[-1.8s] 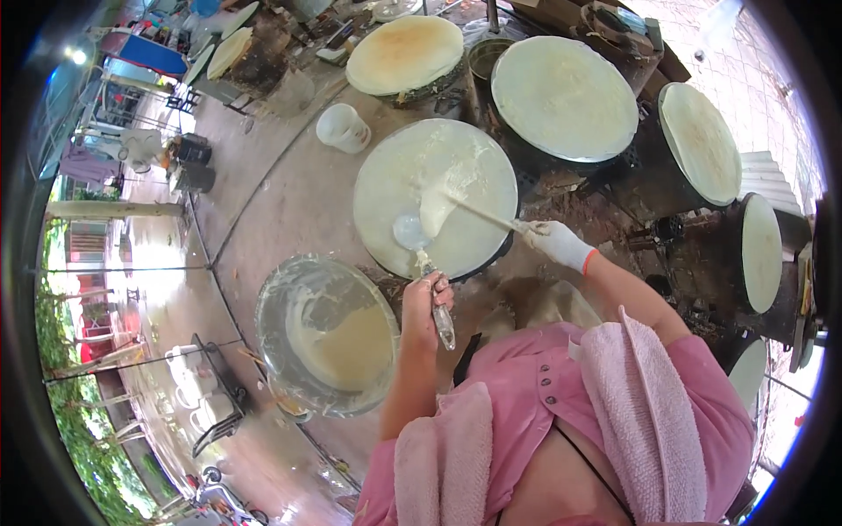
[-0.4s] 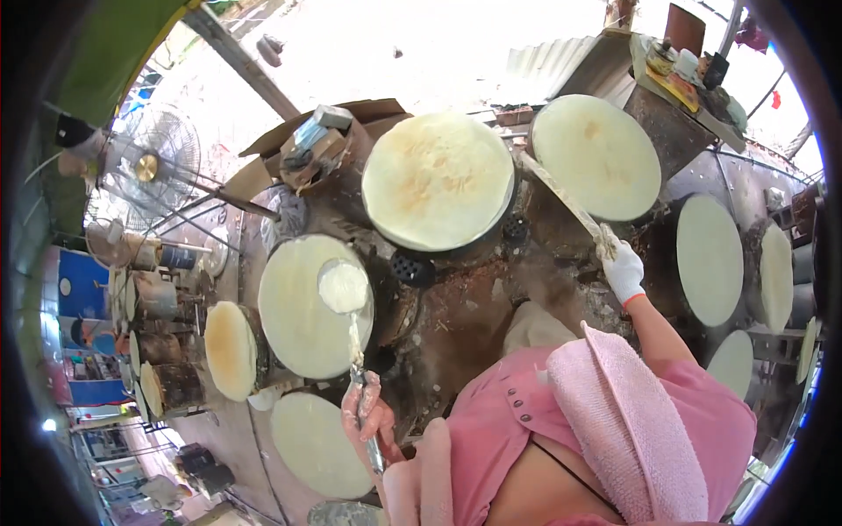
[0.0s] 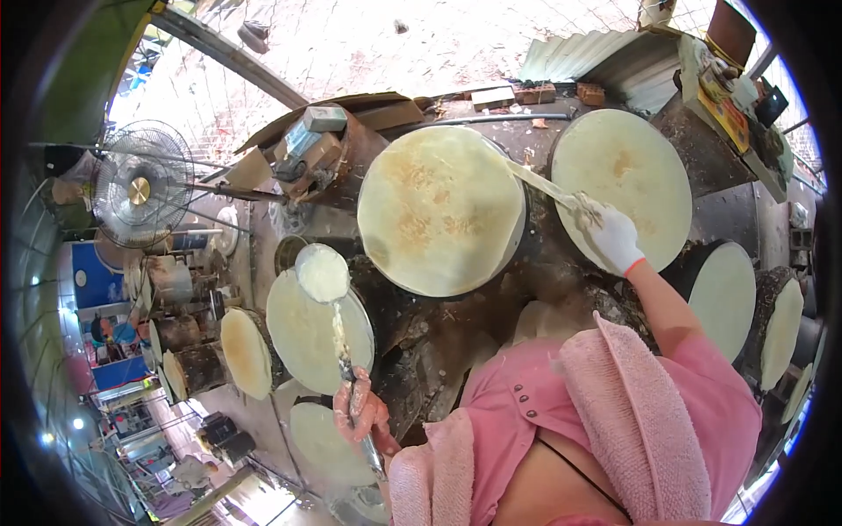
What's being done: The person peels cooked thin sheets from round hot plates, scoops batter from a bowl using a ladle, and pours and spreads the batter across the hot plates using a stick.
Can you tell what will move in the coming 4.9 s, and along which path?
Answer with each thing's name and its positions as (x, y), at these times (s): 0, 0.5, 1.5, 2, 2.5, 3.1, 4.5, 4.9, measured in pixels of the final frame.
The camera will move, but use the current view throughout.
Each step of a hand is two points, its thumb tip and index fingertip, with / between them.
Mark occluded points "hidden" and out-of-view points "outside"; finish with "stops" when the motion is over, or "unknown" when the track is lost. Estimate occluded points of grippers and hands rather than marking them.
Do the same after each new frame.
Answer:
metal ladle: (339, 335) (338, 362) (330, 314) (441, 261) (589, 196) (582, 234) (456, 288) (444, 256)
long wooden spreading stick: (542, 185) (439, 133) (441, 73) (787, 178) hidden (772, 280) (669, 72) (789, 177)
thin round cooked sheet: (439, 208) (439, 206) (499, 218) (733, 256) hidden (781, 327) (804, 332) (804, 332)
thin round cooked sheet: (622, 188) (622, 188) (622, 188) (622, 188) (622, 188) (622, 188) (633, 188) (695, 205)
left hand: (335, 387)/(359, 373) (344, 407)/(358, 395) (320, 354)/(338, 351) (411, 297)/(442, 303) (565, 272)/(558, 237) (548, 282)/(573, 281) (445, 331)/(464, 322) (421, 300)/(437, 291)
right hand: (585, 222)/(586, 204) (492, 154)/(486, 140) (527, 175)/(528, 147) (771, 275)/(774, 275) unknown

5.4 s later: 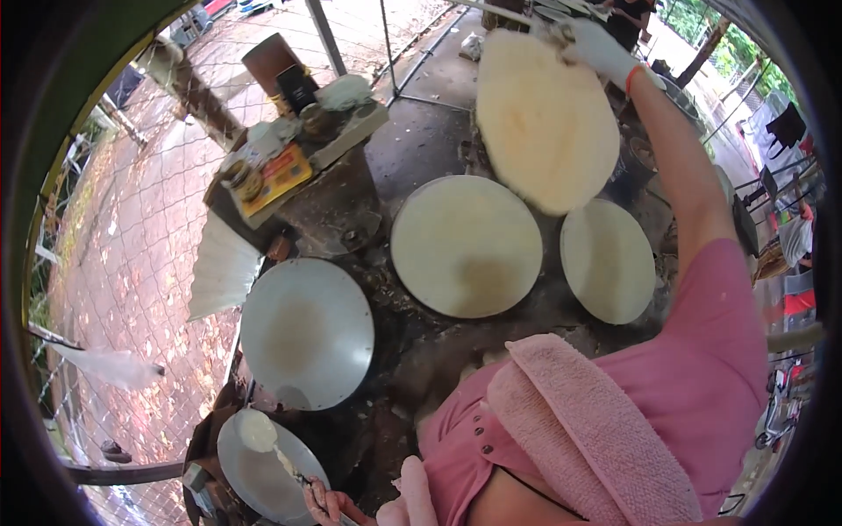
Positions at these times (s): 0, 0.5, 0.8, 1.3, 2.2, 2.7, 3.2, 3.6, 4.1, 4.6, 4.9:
metal ladle: (287, 466) (375, 476) (427, 512) outside outside outside outside outside outside (255, 489) outside
long wooden spreading stick: (503, 12) (477, 145) (465, 145) (384, 382) outside outside outside outside (326, 429) (278, 431) (271, 428)
thin round cooked sheet: (546, 121) (546, 117) (526, 127) stops
left hand: (325, 498)/(310, 487) (415, 497)/(393, 487) outside/(453, 520) outside outside/(596, 523) outside outside outside outside (275, 489)/(277, 494) outside
right hand: (563, 59)/(556, 46) (540, 146)/(532, 137) (523, 144)/(515, 137) (471, 355)/(449, 351) outside outside outside (505, 515)/(484, 515) (393, 430)/(372, 421) (324, 446)/(321, 438) (321, 444)/(317, 436)

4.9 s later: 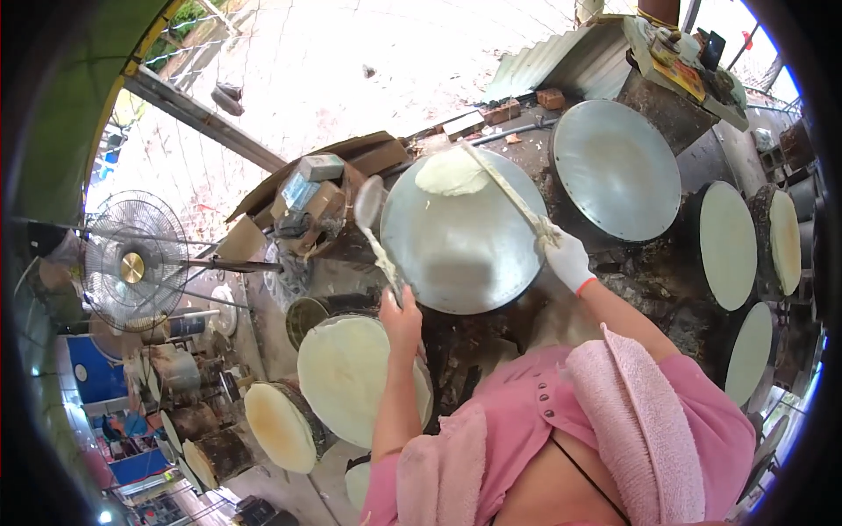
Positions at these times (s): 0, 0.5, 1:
metal ladle: (382, 256) (384, 337) (413, 374)
long wooden spreading stick: (507, 188) (473, 208) (460, 216)
left hand: (405, 287)/(402, 289) (410, 361)/(413, 367) (442, 385)/(445, 388)
right hand: (538, 245)/(536, 236) (517, 239)/(511, 233) (520, 213)/(512, 210)

